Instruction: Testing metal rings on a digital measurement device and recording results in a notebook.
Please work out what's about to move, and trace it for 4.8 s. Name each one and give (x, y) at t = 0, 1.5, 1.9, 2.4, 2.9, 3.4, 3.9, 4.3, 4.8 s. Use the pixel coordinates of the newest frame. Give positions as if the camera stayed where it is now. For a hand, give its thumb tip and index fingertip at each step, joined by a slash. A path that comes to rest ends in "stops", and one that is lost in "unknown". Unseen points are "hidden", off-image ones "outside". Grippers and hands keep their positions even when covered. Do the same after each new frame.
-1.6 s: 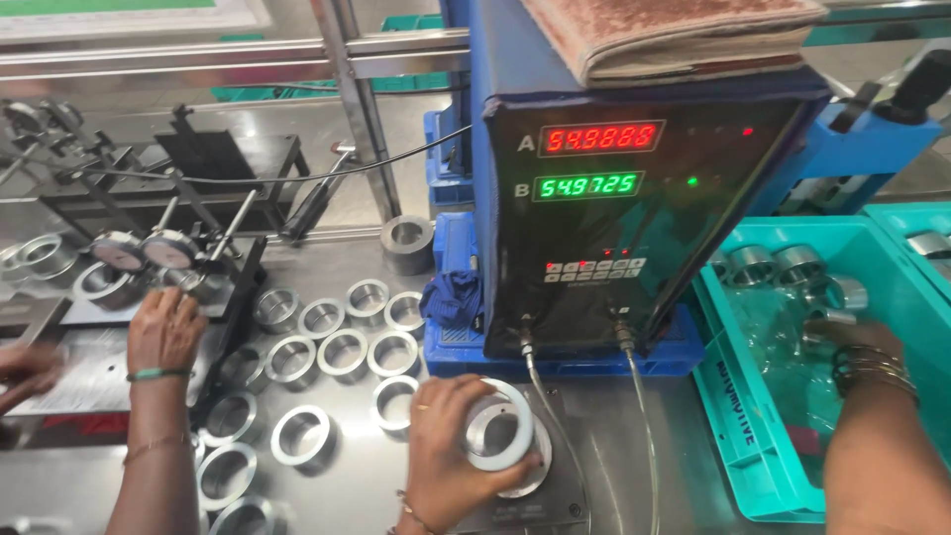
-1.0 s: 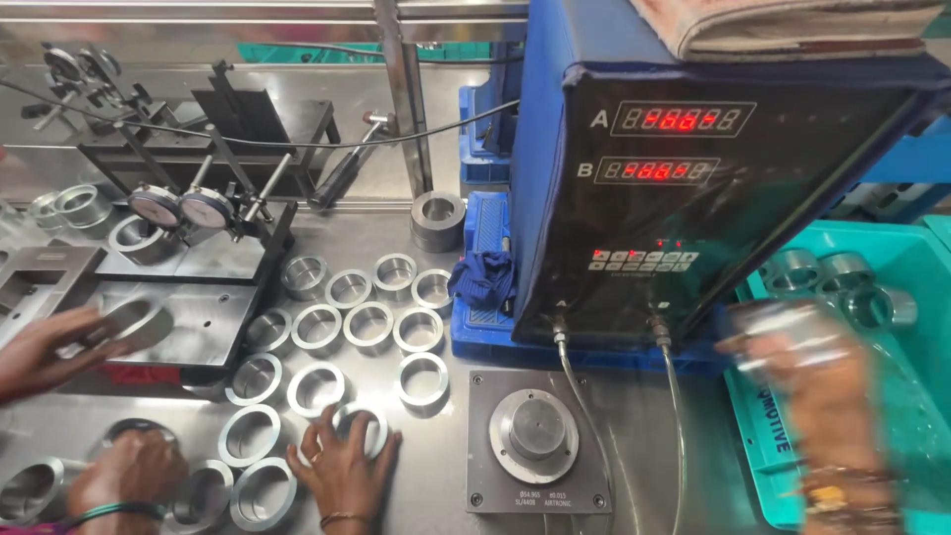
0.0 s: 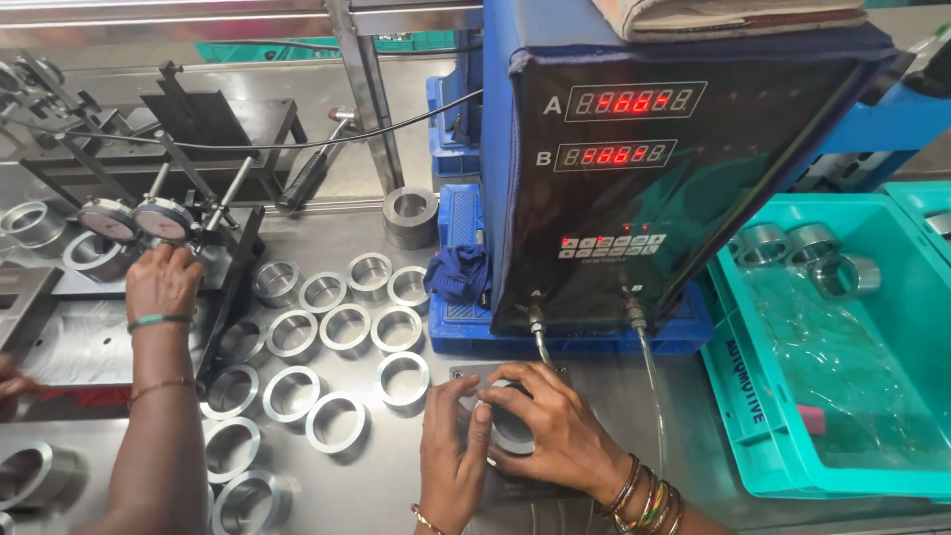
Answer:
shiny metal ring: (508, 421) (520, 411) (520, 412) (521, 419) (413, 393) (378, 456) hidden hidden hidden
shiny metal ring: (850, 275) (841, 272) (856, 292) (916, 273) (515, 411) (523, 413) (523, 413) (526, 396) (533, 411)
shiny metal ring: hidden hidden hidden hidden hidden hidden (739, 248) (736, 238) (846, 215)
left hand: (486, 407)/(474, 380) (530, 460)/(526, 389) (531, 463)/(525, 385) (546, 464)/(523, 379) (458, 415)/(409, 368) (172, 303)/(187, 299) (487, 438)/(453, 386) (496, 420)/(497, 401) (543, 456)/(524, 385)
right hand: (489, 448)/(489, 395) (813, 282)/(854, 260) (833, 288)/(863, 306) (950, 267)/(944, 264) (503, 437)/(518, 407) (632, 333)/(636, 332) (735, 259)/(741, 230) (730, 246)/(728, 224) (820, 221)/(828, 211)

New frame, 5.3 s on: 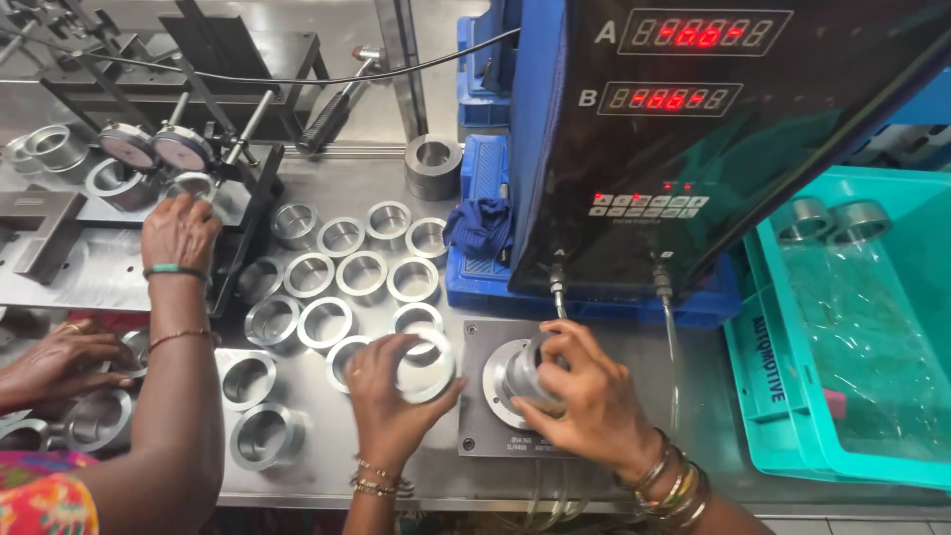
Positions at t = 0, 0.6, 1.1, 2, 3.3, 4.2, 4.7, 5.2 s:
shiny metal ring: (421, 366) (393, 389) (387, 380) stops
shiny metal ring: (535, 374) (529, 374) (534, 377) (552, 381) (320, 402) stops
shiny metal ring: (802, 220) (807, 224) (810, 226) outside (541, 383) (530, 376) (460, 368) (418, 438)
shiny metal ring: (857, 223) (857, 223) (857, 223) (857, 223) (835, 231) (851, 238) hidden hidden
left hand: (466, 383)/(423, 342) (425, 406)/(379, 363) (577, 417)/(520, 339) (579, 418)/(557, 351) (599, 430)/(557, 366) (528, 382)/(532, 343) (499, 406)/(460, 338) (451, 466)/(417, 412)
right hand: (516, 403)/(542, 385) (810, 210)/(823, 230) (803, 253)/(838, 205) outside (821, 253)/(846, 216) (866, 252)/(883, 212) unknown

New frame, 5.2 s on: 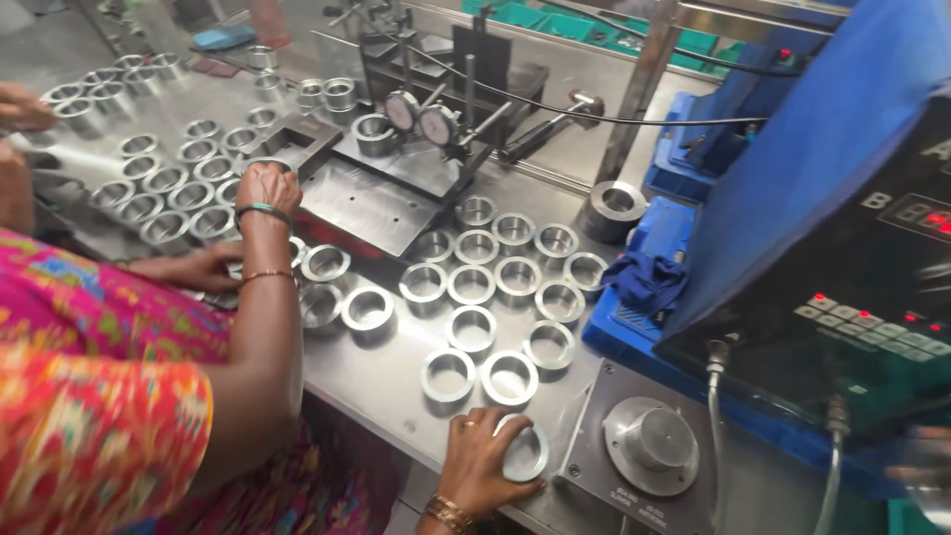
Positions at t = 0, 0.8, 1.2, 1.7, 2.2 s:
shiny metal ring: (520, 449) (521, 390) stops
shiny metal ring: hidden (675, 449) (667, 456) (644, 453) (648, 448)
left hand: (539, 489)/(528, 425) (598, 422)/(566, 381) (691, 503)/(692, 422) (678, 517)/(674, 428) (645, 495)/(645, 398)

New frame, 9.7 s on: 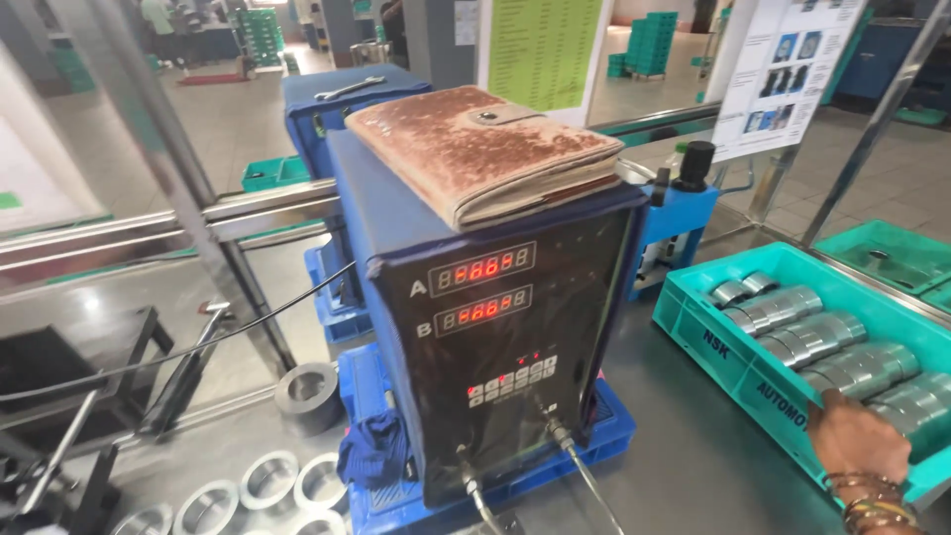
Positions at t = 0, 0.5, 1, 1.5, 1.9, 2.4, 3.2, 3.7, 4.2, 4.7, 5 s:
teal crate full of metal rings: (825, 357) (728, 367) (673, 366) (676, 358) (682, 367) (670, 366) stops
dark cloth with orange pattern: hidden hidden hidden hidden hidden hidden outside outside (408, 519) outside outside
right hand: (815, 407)/(832, 411) (677, 428)/(696, 432) (616, 435)/(642, 430) (617, 429)/(647, 421) (622, 434)/(645, 411) (510, 361)/(513, 339) (526, 501)/(504, 456) (482, 533)/(434, 504) (512, 496)/(502, 492) (515, 515)/(509, 513) outside

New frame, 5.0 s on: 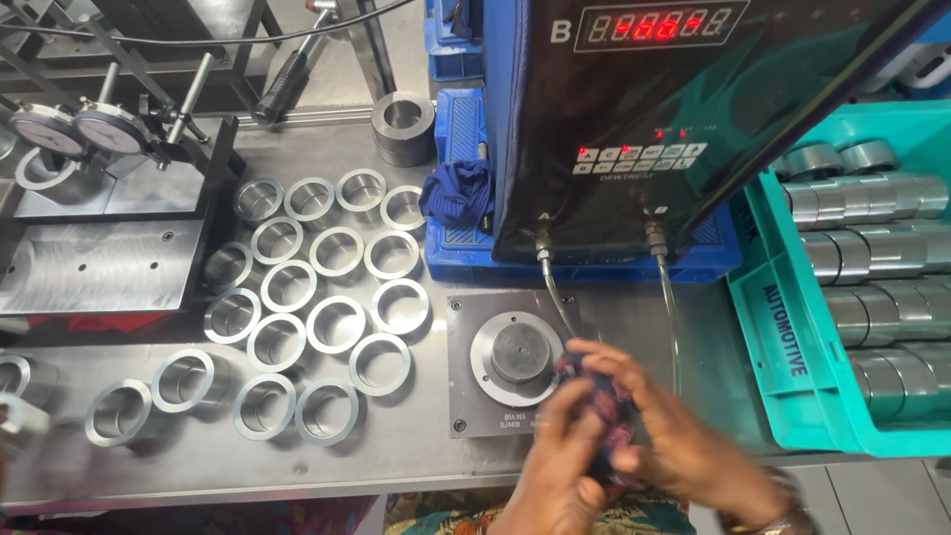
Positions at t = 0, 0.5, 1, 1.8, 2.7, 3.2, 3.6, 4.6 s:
dark cloth with orange pattern: (602, 413) (522, 318) (563, 395) (532, 310) (607, 78) (634, 224) (592, 291) (691, 226)
left hand: (596, 481)/(607, 405) (448, 367)/(469, 361) (445, 367)/(459, 357) (440, 366)/(459, 352) (447, 362)/(466, 354) (448, 363)/(472, 365) (449, 368)/(473, 370) (458, 375)/(467, 365)
right hand: (616, 411)/(600, 371) (510, 326)/(485, 305) (552, 441)/(566, 386) (477, 319)/(488, 314) (511, 130)/(569, 25) (569, 235)/(587, 199) (602, 305)/(586, 273) (692, 232)/(687, 228)

